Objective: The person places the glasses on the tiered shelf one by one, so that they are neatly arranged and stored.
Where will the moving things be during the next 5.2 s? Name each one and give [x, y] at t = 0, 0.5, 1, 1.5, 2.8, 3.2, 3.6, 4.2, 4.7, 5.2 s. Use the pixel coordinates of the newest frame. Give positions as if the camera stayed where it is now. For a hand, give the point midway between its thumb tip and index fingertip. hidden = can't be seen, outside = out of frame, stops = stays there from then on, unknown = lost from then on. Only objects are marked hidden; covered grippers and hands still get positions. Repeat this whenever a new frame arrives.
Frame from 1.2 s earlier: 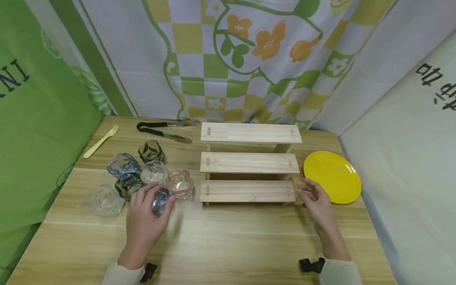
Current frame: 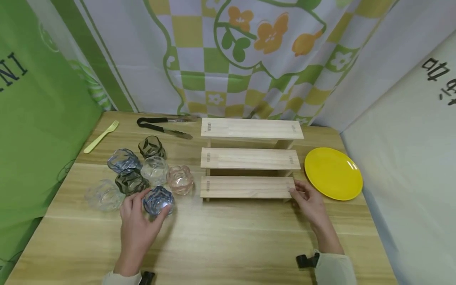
blue faceted glass: [158, 201] [160, 201] [165, 203] [247, 139] [289, 124] stops
pink faceted glass: [180, 180] [180, 180] [180, 180] [180, 180] [180, 180] [180, 180] [184, 178] [181, 196] [178, 198] [176, 198]
left hand: [165, 199] [165, 196] [175, 197] [257, 138] [258, 130] [191, 169] [192, 174] [186, 192] [184, 193] [182, 196]
right hand: [294, 183] [294, 183] [294, 182] [293, 190] [292, 194] stops

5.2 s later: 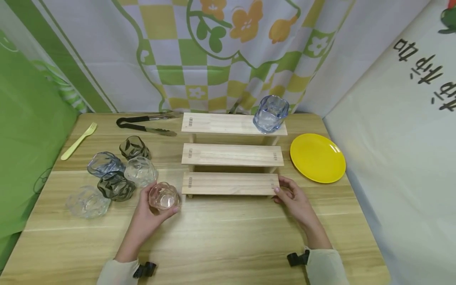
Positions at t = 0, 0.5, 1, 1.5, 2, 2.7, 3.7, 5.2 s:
pink faceted glass: [164, 197] [158, 194] [167, 138] [201, 113] stops
clear faceted glass: [141, 172] [141, 172] [141, 172] hidden hidden hidden [158, 179] [157, 180]
left hand: [170, 195] [167, 189] [178, 137] [210, 108] [210, 106] [167, 151] [165, 171] [162, 175]

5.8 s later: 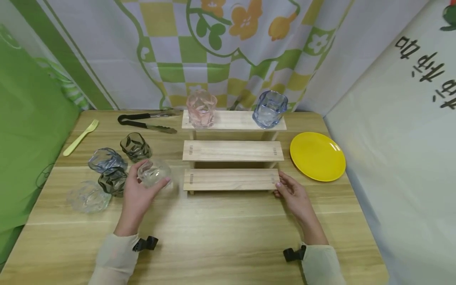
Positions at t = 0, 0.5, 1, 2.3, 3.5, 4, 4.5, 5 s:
clear faceted glass: [155, 173] [190, 153] [259, 145] [266, 145] stops
smoky dark faceted glass: [113, 181] [113, 181] [113, 181] [113, 181] [140, 172] [155, 171] stops
left hand: [162, 168] [201, 150] [266, 141] [270, 140] [169, 178] [161, 167] stops

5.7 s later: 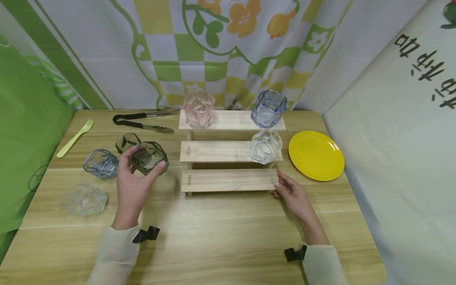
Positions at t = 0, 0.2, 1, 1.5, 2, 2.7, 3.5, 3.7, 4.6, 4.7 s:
smoky dark faceted glass: [148, 158] [161, 151] [196, 145] stops
smoky dark faceted glass: [128, 144] [128, 144] [128, 144] [128, 144] [128, 144] [138, 154] [139, 152] [139, 153] [147, 169] [160, 177]
left hand: [156, 153] [169, 146] [206, 142] [196, 143] [154, 151] [148, 156] [144, 147] [144, 148] [156, 165] [168, 174]

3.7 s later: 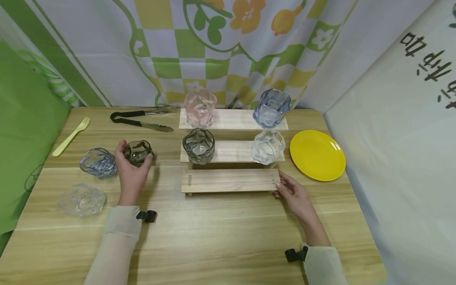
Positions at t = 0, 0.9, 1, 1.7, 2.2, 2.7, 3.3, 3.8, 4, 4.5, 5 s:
smoky dark faceted glass: [138, 153] [146, 169] [159, 178] [248, 181] [263, 176] stops
blue faceted glass: [98, 162] [98, 162] [98, 162] [98, 162] [98, 162] [98, 162] [98, 162] [98, 162] [100, 160] [106, 160] [108, 161]
left hand: [143, 147] [156, 165] [168, 175] [256, 179] [269, 175] [235, 188] [129, 170] [105, 150] [109, 147] [113, 145] [109, 152]

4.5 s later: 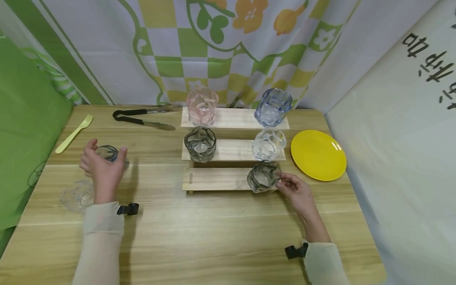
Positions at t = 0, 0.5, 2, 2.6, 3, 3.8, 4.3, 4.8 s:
blue faceted glass: [108, 158] [110, 159] [153, 175] [222, 181] [231, 178] [232, 175] stops
left hand: [115, 143] [111, 149] [162, 171] [231, 179] [240, 175] [234, 175] [231, 175] [176, 180]

